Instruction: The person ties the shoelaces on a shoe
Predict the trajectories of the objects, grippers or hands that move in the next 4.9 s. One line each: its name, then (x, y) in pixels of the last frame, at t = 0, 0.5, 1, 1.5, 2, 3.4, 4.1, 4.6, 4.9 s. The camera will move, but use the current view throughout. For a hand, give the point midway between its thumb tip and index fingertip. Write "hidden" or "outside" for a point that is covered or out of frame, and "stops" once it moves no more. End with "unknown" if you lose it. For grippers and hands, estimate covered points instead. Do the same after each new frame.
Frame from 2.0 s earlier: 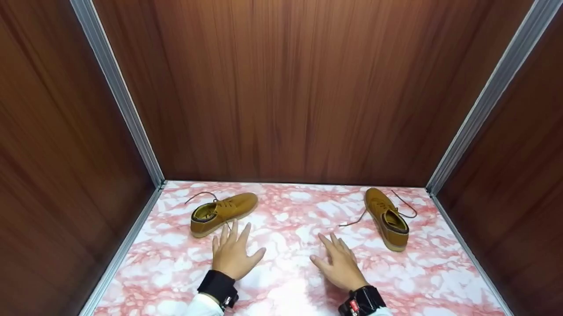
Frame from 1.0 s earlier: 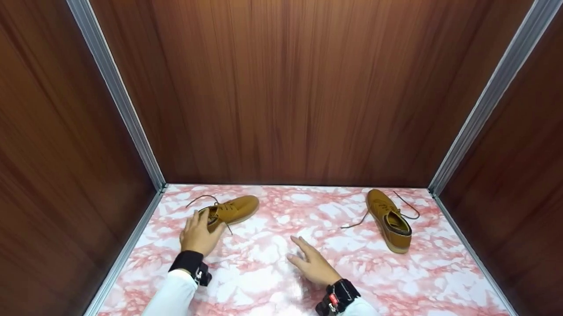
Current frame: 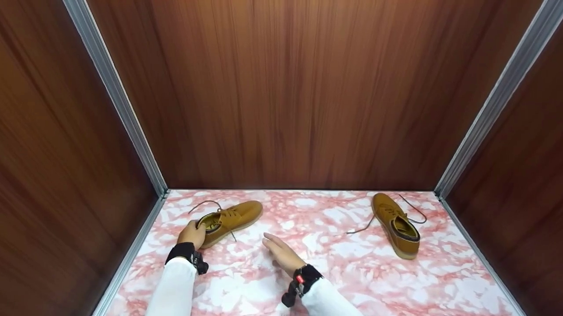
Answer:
tan suede shoe: (230, 220) (235, 226) (246, 233) (269, 246) (290, 256) (304, 264) stops
brown shoelace: (224, 213) (232, 217) (244, 225) (268, 237) (289, 247) (304, 254) stops
left hand: (205, 219) (223, 232) (240, 243) (266, 252) (289, 259) (298, 266) (297, 259) (293, 254) (293, 251)
right hand: (269, 234) (268, 234) (273, 234) (283, 243) (304, 255) (319, 264) (329, 255) (355, 236) (353, 239)

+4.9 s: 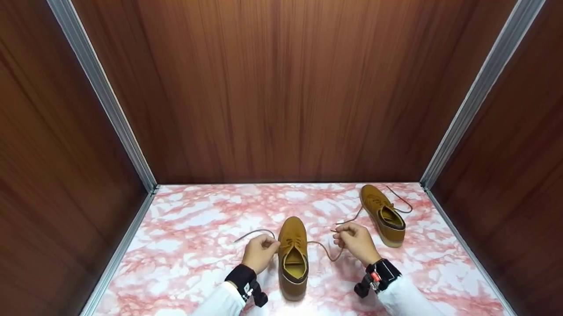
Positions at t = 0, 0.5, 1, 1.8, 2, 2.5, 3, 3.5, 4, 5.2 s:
brown shoelace: (294, 243) (294, 243) (294, 242) (295, 240) (295, 240) (299, 241) (299, 241) (300, 237) (304, 232) (305, 242)
left hand: (283, 242) (281, 237) (284, 221) (293, 205) (296, 202) (303, 203) (302, 213) (299, 225) (303, 233) (302, 235)
right hand: (341, 228) (341, 233) (345, 222) (344, 206) (343, 200) (339, 195) (334, 190) (330, 189) (322, 190) (322, 188)

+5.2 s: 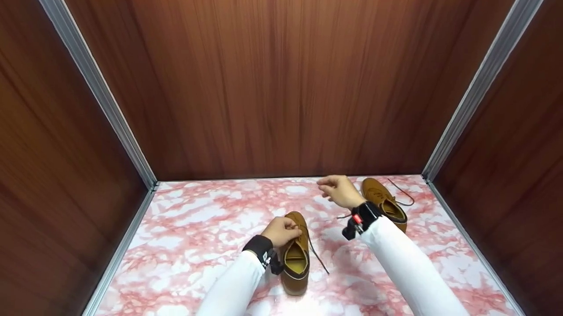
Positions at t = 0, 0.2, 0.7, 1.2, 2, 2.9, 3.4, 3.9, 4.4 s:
brown shoelace: (305, 237) (306, 237) (306, 237) (306, 237) (306, 226) (304, 222) stops
left hand: (303, 231) (303, 230) (303, 230) (304, 229) (304, 222) (301, 216) stops
right hand: (322, 183) (331, 194) (326, 228) (315, 243) (321, 241) (326, 237) (329, 233) (328, 226) (323, 220)

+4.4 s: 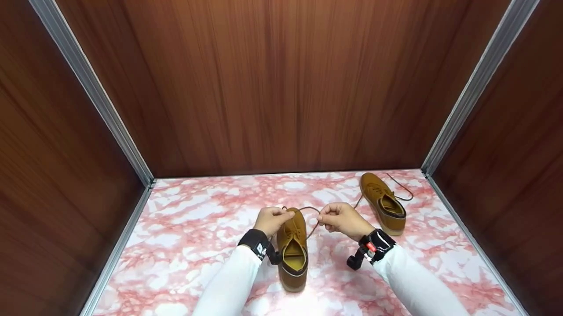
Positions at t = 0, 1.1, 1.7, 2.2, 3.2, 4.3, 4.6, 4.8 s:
brown shoelace: (299, 216) (290, 230) stops
left hand: (296, 213) (293, 214) (288, 222) (288, 227) stops
right hand: (322, 217) (303, 234) (298, 239) (314, 233) (310, 215) (299, 223) stops

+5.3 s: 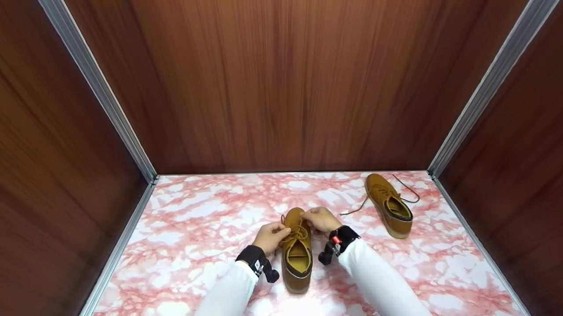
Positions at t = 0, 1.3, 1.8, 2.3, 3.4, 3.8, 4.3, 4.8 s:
left hand: (294, 229) (297, 222) (296, 211) (292, 211) (284, 204) (282, 205) stops
right hand: (307, 216) (319, 201) (331, 196) (323, 206) (327, 203) (324, 202) (334, 194) (336, 199)

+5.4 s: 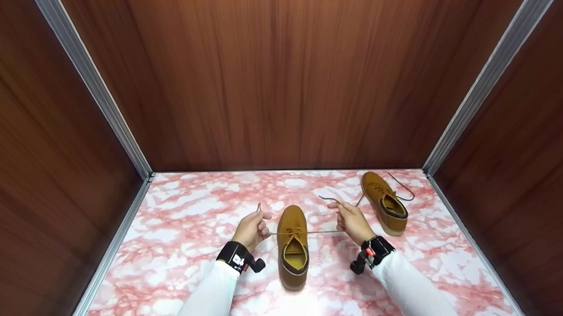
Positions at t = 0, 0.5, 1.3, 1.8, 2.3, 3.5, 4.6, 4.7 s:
left hand: (272, 211) (267, 217) (267, 219) (271, 217) (276, 221) (278, 224) (280, 236) (281, 237)
right hand: (337, 202) (340, 207) (341, 206) (335, 209) (333, 210) (338, 209) (322, 198) (317, 197)

